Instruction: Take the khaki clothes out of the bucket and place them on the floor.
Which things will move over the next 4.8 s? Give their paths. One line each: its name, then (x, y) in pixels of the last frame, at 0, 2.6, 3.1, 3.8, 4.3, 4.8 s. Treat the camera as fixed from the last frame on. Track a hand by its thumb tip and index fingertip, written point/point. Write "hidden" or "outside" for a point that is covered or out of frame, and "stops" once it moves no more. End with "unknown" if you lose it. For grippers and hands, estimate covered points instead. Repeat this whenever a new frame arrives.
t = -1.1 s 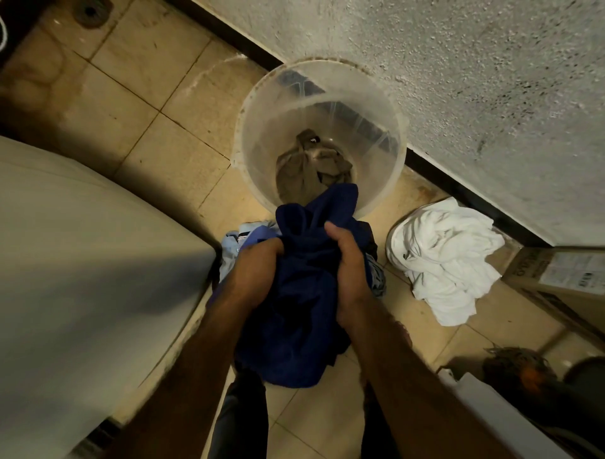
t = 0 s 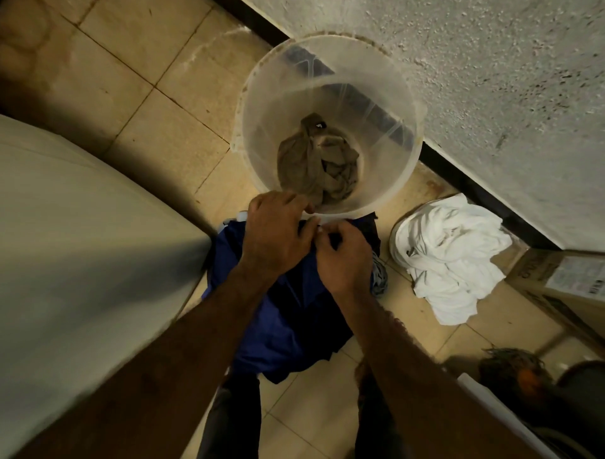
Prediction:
khaki garment: (317, 166) (326, 217) (310, 259) (308, 272) (289, 278) (297, 278)
left hand: (319, 215)/(310, 213) (297, 196)/(308, 205) (285, 210)/(285, 204) (278, 260)/(269, 262) (290, 289)/(276, 269) (298, 307)/(292, 289)
right hand: (321, 227)/(321, 228) (347, 187)/(349, 186) (325, 228)/(306, 238) (310, 287)/(338, 255) (293, 289)/(300, 266) (299, 302)/(307, 275)

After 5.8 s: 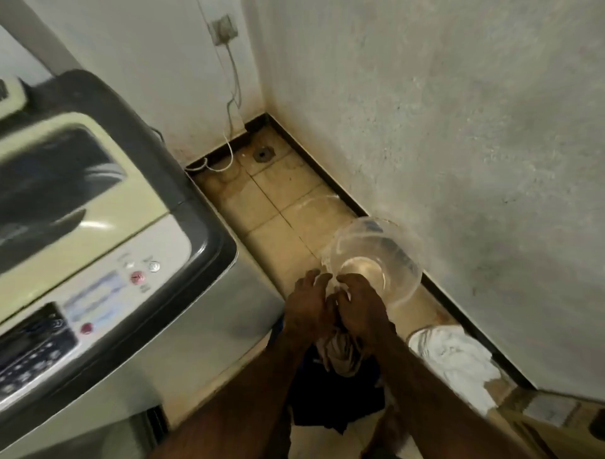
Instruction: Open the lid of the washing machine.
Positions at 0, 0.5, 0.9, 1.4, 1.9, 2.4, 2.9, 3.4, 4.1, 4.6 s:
washing machine lid: (61, 208) (61, 208) (61, 208) (72, 215) (31, 208) outside outside outside outside outside
left hand: (333, 293)/(328, 276) (266, 235)/(261, 199) outside outside outside outside outside outside outside (285, 193)/(290, 187)
right hand: (339, 288)/(338, 279) (270, 216)/(262, 206) (19, 269)/(21, 236) outside outside outside outside outside outside (296, 198)/(290, 198)

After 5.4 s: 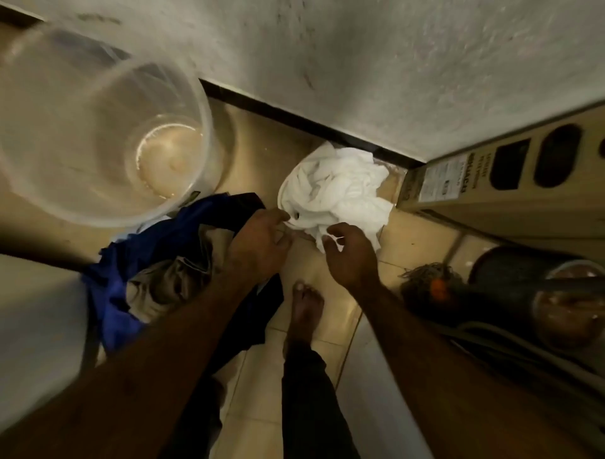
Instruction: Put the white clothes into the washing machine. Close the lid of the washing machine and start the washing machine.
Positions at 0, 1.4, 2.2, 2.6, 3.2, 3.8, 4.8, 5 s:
left hand: (291, 234)/(287, 220) (315, 200)/(318, 193) unknown
right hand: (324, 240)/(327, 235) (328, 199)/(329, 198) unknown

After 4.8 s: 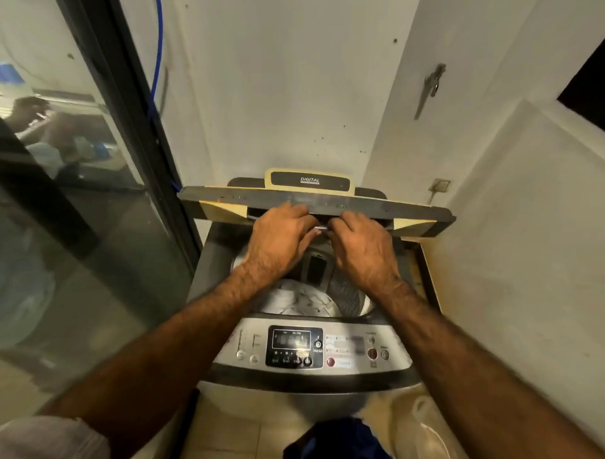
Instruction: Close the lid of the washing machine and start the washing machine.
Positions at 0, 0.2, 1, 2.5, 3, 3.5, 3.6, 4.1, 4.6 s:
washing machine lid: (317, 210) (310, 249) (307, 260) stops
left hand: (318, 230)/(313, 223) (318, 273)/(312, 272) (319, 287)/(309, 290) (312, 305)/(307, 282) stops
right hand: (333, 245)/(335, 228) (328, 278)/(331, 274) (320, 289)/(321, 291) (380, 351)/(393, 317) (372, 350)/(393, 318) (330, 356)/(375, 308) (328, 356)/(376, 308) (326, 355)/(373, 300) (324, 356)/(347, 278)

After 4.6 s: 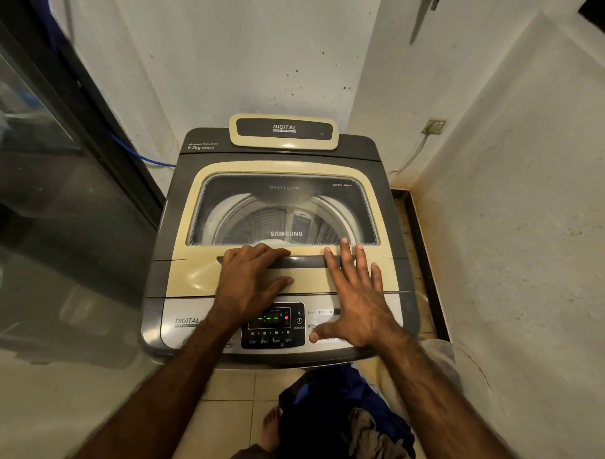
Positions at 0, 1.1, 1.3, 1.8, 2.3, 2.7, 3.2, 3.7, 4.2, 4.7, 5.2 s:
left hand: (290, 277)/(285, 250) (291, 277)/(286, 251) (291, 277)/(286, 251) (291, 277)/(286, 251) (291, 277)/(286, 251) (291, 277)/(286, 251) (291, 278)/(287, 251) (292, 278)/(286, 252) (292, 279)/(287, 252) (314, 281)/(306, 261) (442, 406)/(445, 392)
right hand: (306, 335)/(330, 246) (308, 336)/(329, 247) (308, 336)/(330, 247) (308, 336)/(330, 247) (309, 334)/(330, 247) (308, 334)/(330, 247) (361, 319)/(386, 271) (373, 321)/(386, 277) (370, 320)/(383, 277) (373, 315)/(386, 283) (436, 397)/(436, 378)

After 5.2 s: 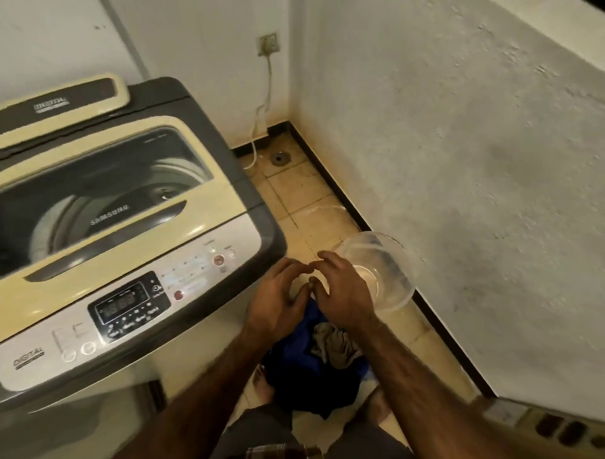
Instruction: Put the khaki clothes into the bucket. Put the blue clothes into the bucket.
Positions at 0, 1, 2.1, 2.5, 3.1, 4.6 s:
dark blue garment: (302, 364) (302, 364) (302, 364) (302, 364) (333, 328) (378, 290)
khaki garment: (336, 344) (346, 337) (368, 317) (379, 273) (363, 281) (363, 281)
left hand: (311, 284)/(312, 271) (340, 343)/(336, 335) (348, 309)/(345, 308) (347, 316)/(348, 318) (309, 342)/(305, 342) (358, 324)/(362, 327)
right hand: (314, 280)/(313, 265) (351, 343)/(355, 338) (379, 306)/(379, 300) (390, 281)/(385, 286) (337, 331)/(338, 340) (387, 275)/(383, 269)

